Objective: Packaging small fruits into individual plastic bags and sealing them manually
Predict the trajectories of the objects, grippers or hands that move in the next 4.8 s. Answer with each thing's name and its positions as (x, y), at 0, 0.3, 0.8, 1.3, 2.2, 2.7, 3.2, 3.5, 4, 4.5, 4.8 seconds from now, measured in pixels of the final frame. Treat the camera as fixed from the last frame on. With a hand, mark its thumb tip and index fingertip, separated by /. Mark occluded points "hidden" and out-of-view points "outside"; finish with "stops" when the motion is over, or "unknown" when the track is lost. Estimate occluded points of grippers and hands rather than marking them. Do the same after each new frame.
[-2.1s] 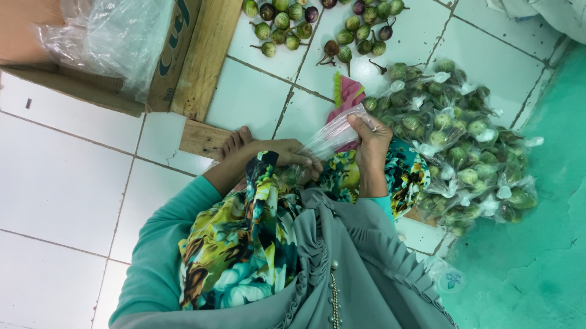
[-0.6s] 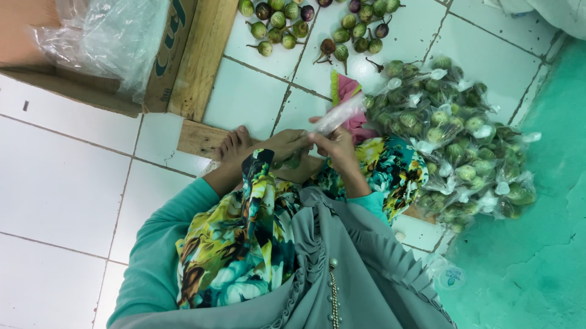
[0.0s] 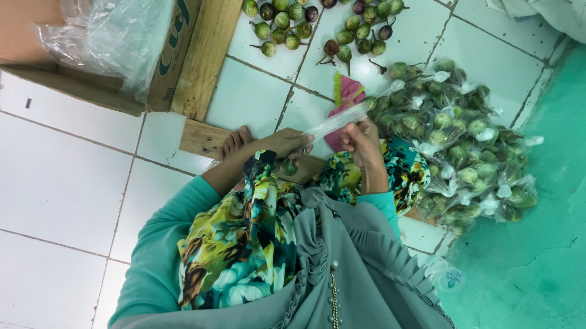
clear plastic bag of small eggplants: (307, 144) (309, 143) (303, 146) (308, 145) (307, 155) (295, 149) (301, 122) (295, 123) (298, 122) (296, 130) (296, 127)
left hand: (313, 138)/(308, 156) (317, 135)/(314, 149) (311, 139)/(308, 156) (315, 142)/(310, 155) (312, 152)/(307, 163) (306, 136)/(299, 154) (311, 114)/(317, 102) (300, 109)/(304, 107) (304, 117)/(300, 115) (301, 114)/(296, 113) (299, 113)/(296, 115)
right hand: (347, 121)/(344, 109) (327, 119)/(323, 117) (349, 119)/(345, 104) (343, 118)/(341, 121) (332, 141)/(335, 161) (319, 145)/(314, 149) (311, 107)/(308, 110) (299, 118)/(299, 113) (305, 117)/(302, 114) (304, 116)/(304, 109) (304, 124)/(309, 95)

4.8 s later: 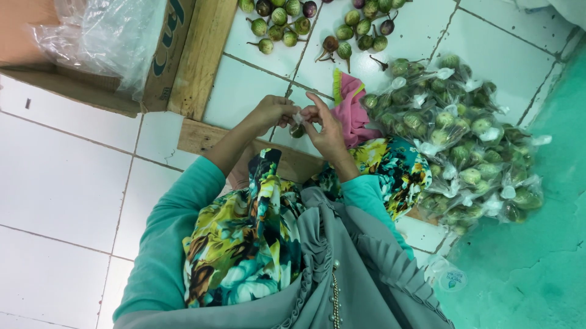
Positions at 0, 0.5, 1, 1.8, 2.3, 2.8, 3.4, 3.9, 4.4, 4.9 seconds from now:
clear plastic bag of small eggplants: (297, 125) (300, 128) (302, 131) (376, 138) (449, 104) hidden hidden hidden hidden hidden
clear plastic bag: hidden hidden hidden hidden hidden hidden hidden hidden (156, 12) (126, 10)
left hand: (300, 111)/(297, 113) (295, 120)/(303, 117) (305, 113)/(309, 107) (385, 125)/(399, 118) (437, 109)/(451, 94) (369, 81)/(386, 69) (315, 114)/(325, 108) (145, 12)/outside (160, 24)/(161, 25) (119, 8)/(115, 5)
right hand: (305, 122)/(310, 92) (306, 122)/(304, 113) (308, 112)/(307, 105) (380, 129)/(390, 127) (451, 113)/(456, 116) (404, 111)/(409, 97) (341, 123)/(333, 115) (200, 24)/(188, 14) (160, 8)/outside outside

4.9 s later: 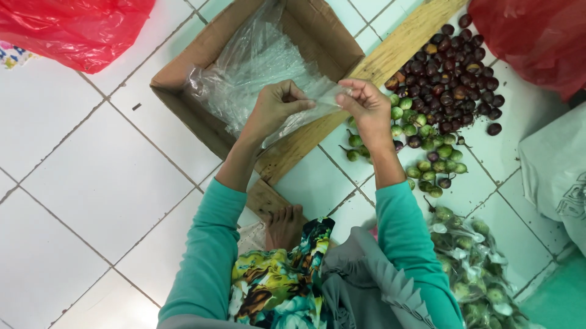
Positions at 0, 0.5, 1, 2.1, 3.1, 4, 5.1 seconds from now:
clear plastic bag: (313, 106) (385, 190) (378, 237) (379, 256) (363, 228) (344, 218) (344, 218)
pink cloth with yellow edge: (374, 228) (374, 228) (374, 228) (374, 228) (374, 228) (379, 229) (395, 259)
small green eggplant: (387, 128) (387, 128) (387, 128) (387, 128) (387, 128) (374, 123) (378, 211)
left hand: (313, 106)/(308, 101) (364, 182)/(355, 172) (350, 228)/(348, 222) (348, 230)/(346, 227) (319, 185)/(318, 182) (379, 130)/(370, 119) (393, 237)/(384, 233)
right hand: (336, 96)/(341, 83) (403, 188)/(420, 178) (383, 236)/(388, 237) (407, 249)/(413, 250) (389, 234)/(400, 220) (381, 244)/(376, 223) (390, 259)/(404, 250)

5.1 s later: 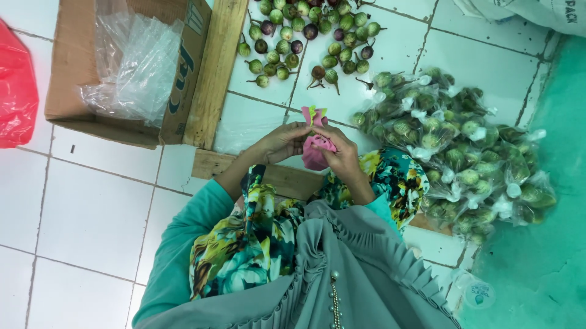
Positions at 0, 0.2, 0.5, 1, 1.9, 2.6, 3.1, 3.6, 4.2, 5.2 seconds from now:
clear plastic bag: (249, 134) (249, 134) (249, 134) (249, 134) (249, 134) (249, 134) (249, 134) (260, 136) (269, 132) (289, 123)
pink cloth with yellow edge: (317, 144) (331, 146) (314, 152) (347, 140) (352, 139) (346, 158) (333, 164) stops
small green eggplant: (301, 116) (307, 132) (313, 133) (319, 136) (315, 139) (290, 125) (317, 135) (339, 122) (319, 130) (290, 124)
left hand: (311, 127)/(310, 131) (303, 126)/(307, 127) (310, 125)/(316, 133) (316, 136)/(317, 127) (314, 129)/(320, 141) (287, 117)/(295, 129) (312, 121)/(315, 133) (308, 137)/(307, 138) (307, 134)/(309, 138) (273, 126)/(275, 128)
right hand: (310, 147)/(313, 129) (326, 135)/(329, 123) (306, 148)/(315, 122) (365, 118)/(368, 111) (367, 123)/(379, 100) (340, 142)/(345, 129) (327, 128)/(324, 125) (350, 118)/(347, 118) (338, 127)/(333, 125) (304, 131)/(297, 126)

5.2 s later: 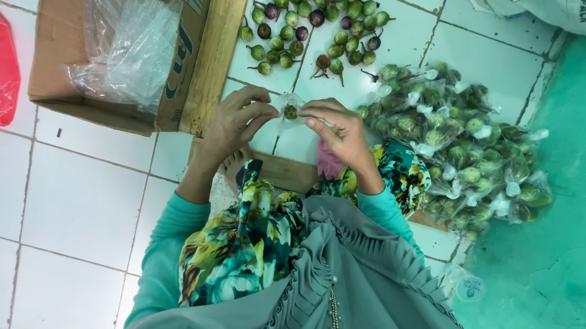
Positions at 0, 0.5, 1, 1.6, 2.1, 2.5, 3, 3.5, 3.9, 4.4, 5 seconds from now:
clear plastic bag: (289, 110) (193, 81) (195, 93) stops
pink cloth with yellow edge: (330, 157) (329, 145) (317, 127) (321, 126) (348, 111) (325, 119) (333, 114) (356, 118) (330, 121) (358, 116) (328, 116)
small green eggplant: (290, 111) (230, 112) stops
small dark purple eggplant: (317, 17) (317, 17) (317, 17) (319, 18) (318, 94) (319, 105) (320, 119) (320, 129) (316, 118) stops
left hand: (274, 111)/(276, 114) (164, 76)/(160, 55) (301, 40)/(299, 32) (315, 19)/(319, 8) (314, 91)/(315, 90) (316, 114)/(317, 117) (317, 129)/(321, 109) (320, 119)/(321, 119) (320, 113)/(320, 110) (317, 109)/(332, 117) (312, 113)/(318, 113)
right hand: (307, 118)/(300, 113) (325, 160)/(318, 141) (325, 130)/(316, 111) (326, 134)/(314, 115) (351, 117)/(356, 94) (323, 122)/(325, 108) (327, 134)/(331, 121) (377, 111)/(363, 107) (324, 124)/(327, 118) (363, 110)/(356, 110) (322, 117)/(325, 113)

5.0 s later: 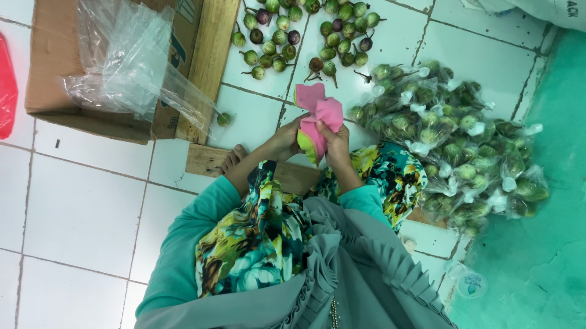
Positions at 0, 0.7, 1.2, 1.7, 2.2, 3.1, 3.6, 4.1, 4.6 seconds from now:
clear plastic bag: (190, 101) (190, 101) (190, 101) (190, 101) (199, 96) (289, 102) (292, 95) (310, 86) (309, 87)
pink cloth with yellow edge: (318, 121) (322, 117) (314, 140) (302, 150) stops
small dark purple eggplant: (308, 125) (306, 124) (302, 127) (307, 138) (306, 141) (303, 106) (293, 134) (310, 113) (300, 100)
left hand: (305, 116)/(311, 116) (316, 130)/(301, 98) (307, 134)/(292, 106) (237, 96)/(226, 72) (185, 82)/(180, 79) (278, 105)/(280, 92) (286, 99)/(289, 75) (299, 84)/(303, 68) (295, 83)/(302, 69)
right hand: (315, 120)/(318, 116) (318, 122)/(323, 116) (330, 124)/(336, 112) (316, 128)/(316, 136) (315, 135)/(315, 130) (323, 97)/(323, 104) (297, 125)/(296, 124) (324, 101)/(323, 100) (305, 88)/(313, 89)

